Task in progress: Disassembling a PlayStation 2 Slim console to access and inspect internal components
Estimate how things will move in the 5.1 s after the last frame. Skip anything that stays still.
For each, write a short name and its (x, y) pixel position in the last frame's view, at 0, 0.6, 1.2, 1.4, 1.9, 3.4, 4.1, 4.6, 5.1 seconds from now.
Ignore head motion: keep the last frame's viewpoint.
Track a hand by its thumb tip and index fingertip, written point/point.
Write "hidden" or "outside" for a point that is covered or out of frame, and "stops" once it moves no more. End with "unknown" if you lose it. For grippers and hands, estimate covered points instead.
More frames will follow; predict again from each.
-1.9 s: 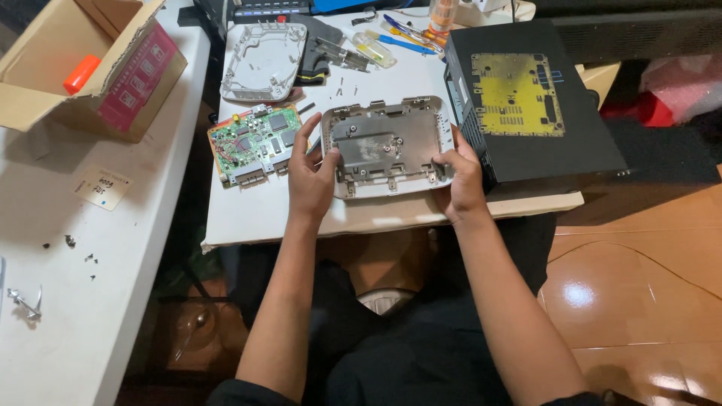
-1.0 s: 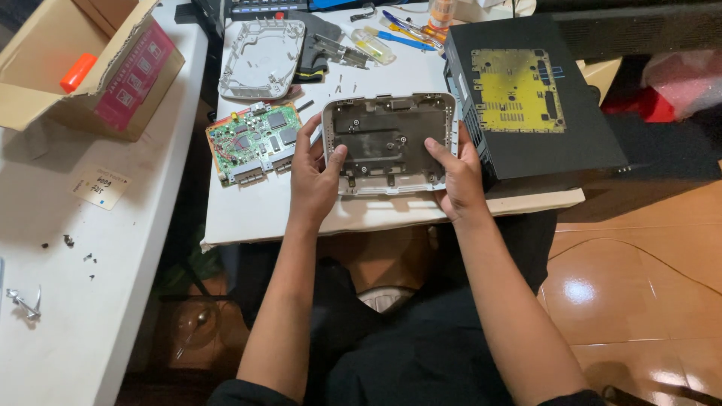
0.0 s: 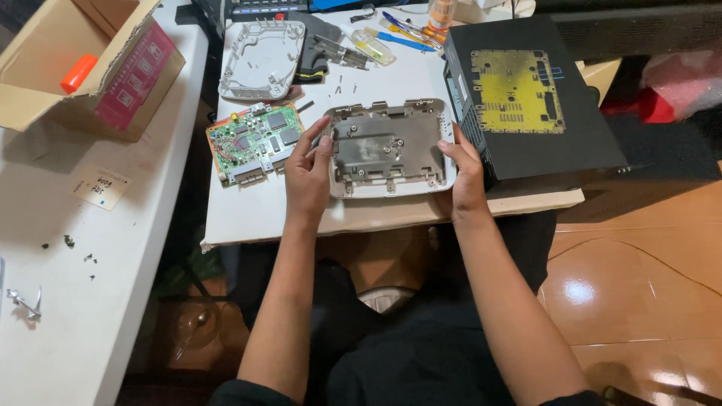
white plastic console bottom shell: (390, 150) (388, 153) (375, 153) (375, 153) (373, 154) (380, 156) (392, 153) (379, 164) (383, 174)
embossed metal shield with tabs: (388, 144) (386, 147) (372, 148) (371, 149) (370, 149) (375, 149) (387, 156) (376, 160) (382, 164)
left hand: (326, 140)/(325, 117) (331, 160)/(330, 120) (319, 145)/(315, 122) (318, 141)/(306, 115) (316, 142)/(308, 119) (332, 149)/(306, 111) (340, 158)/(333, 138) (312, 142)/(313, 118) (315, 152)/(321, 129)
right hand: (442, 149)/(445, 120) (428, 158)/(445, 118) (377, 187)/(390, 145) (379, 186)/(396, 134) (377, 187)/(402, 127) (388, 191)/(409, 121) (404, 174)/(422, 134) (391, 201)/(410, 137) (405, 208)/(419, 155)

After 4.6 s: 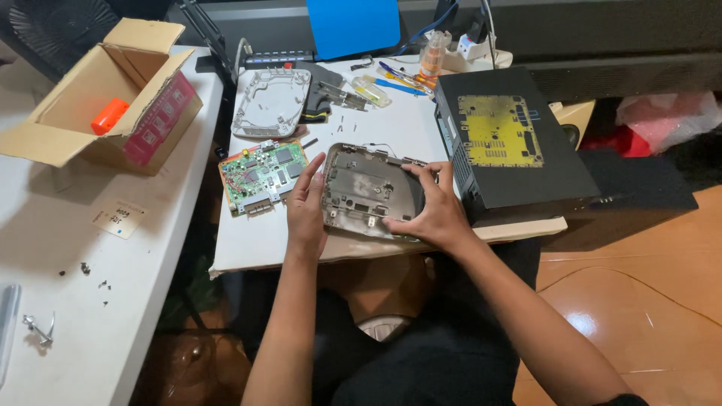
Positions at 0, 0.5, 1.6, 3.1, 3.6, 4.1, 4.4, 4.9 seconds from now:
white plastic console bottom shell: (378, 194) (381, 202) (383, 211) stops
embossed metal shield with tabs: (376, 189) (381, 193) (377, 193) (297, 157) (286, 158) (289, 158) stops
flat yellowish perforated metal plate: (500, 131) (500, 131) (500, 131) (514, 104) (389, 198) (385, 204) stops
left hand: (318, 174)/(319, 153) (320, 182)/(326, 162) (342, 189)/(348, 181) (283, 185)/(282, 219) (273, 189)/(282, 212) (277, 191)/(286, 211) stops
right hand: (389, 227)/(406, 169) (403, 233)/(414, 185) (407, 219)/(426, 162) (611, 81)/(589, 99) (433, 159)/(425, 167) (408, 188)/(415, 166) (386, 210)/(390, 189) (381, 226)/(395, 191)

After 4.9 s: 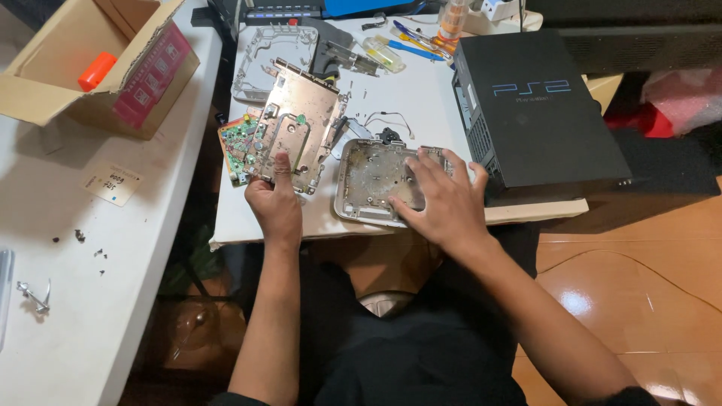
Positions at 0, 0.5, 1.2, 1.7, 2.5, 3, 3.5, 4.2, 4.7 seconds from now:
embossed metal shield with tabs: (298, 126) (298, 127) (299, 128) (300, 127) (363, 169) (375, 168) (396, 187) (398, 183) (396, 180)
flat yellowish perforated metal plate: (394, 182) (396, 182) (390, 189) (395, 188) (403, 203) stops
left hand: (284, 155)/(289, 188) (283, 155)/(287, 191) (283, 151)/(288, 188) (283, 155)/(290, 187) (319, 166)/(320, 195) (312, 164)/(313, 142) (348, 179)/(350, 175) (359, 187)/(362, 183) (349, 182)/(344, 160)
right hand: (392, 201)/(408, 164) (401, 210)/(411, 169) (400, 199)/(414, 170) (416, 183)/(414, 170) (433, 169)/(425, 157) (432, 173)/(429, 160) (433, 216)/(431, 196) (435, 210)/(435, 200) (443, 192)/(447, 175)

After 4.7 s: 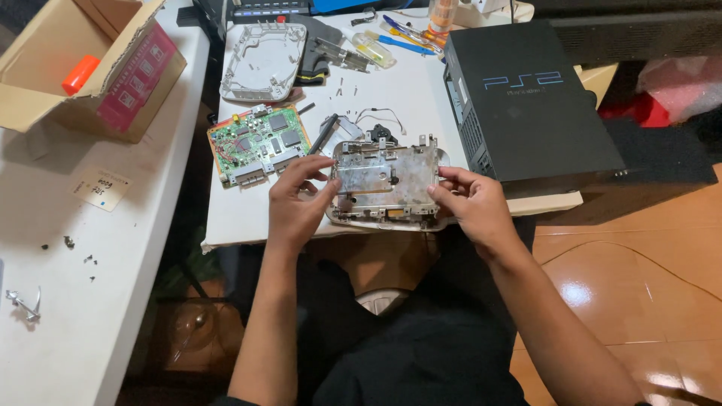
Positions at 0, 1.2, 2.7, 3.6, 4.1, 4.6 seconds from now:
embossed metal shield with tabs: (386, 178) (428, 142) (484, 107) (483, 111) (481, 112) (390, 168)
green circuit board: (258, 144) (258, 141) (378, 175) (389, 184) (388, 184) (385, 207)
left hand: (338, 182)/(332, 160) (289, 174)/(278, 152) (390, 219)/(393, 205) (404, 226)/(411, 212) (400, 231)/(410, 210) (338, 174)/(334, 158)
right hand: (433, 189)/(438, 172) (481, 174)/(482, 155) (520, 156)/(530, 141) (518, 157)/(529, 141) (515, 158)/(526, 139) (434, 182)/(438, 154)

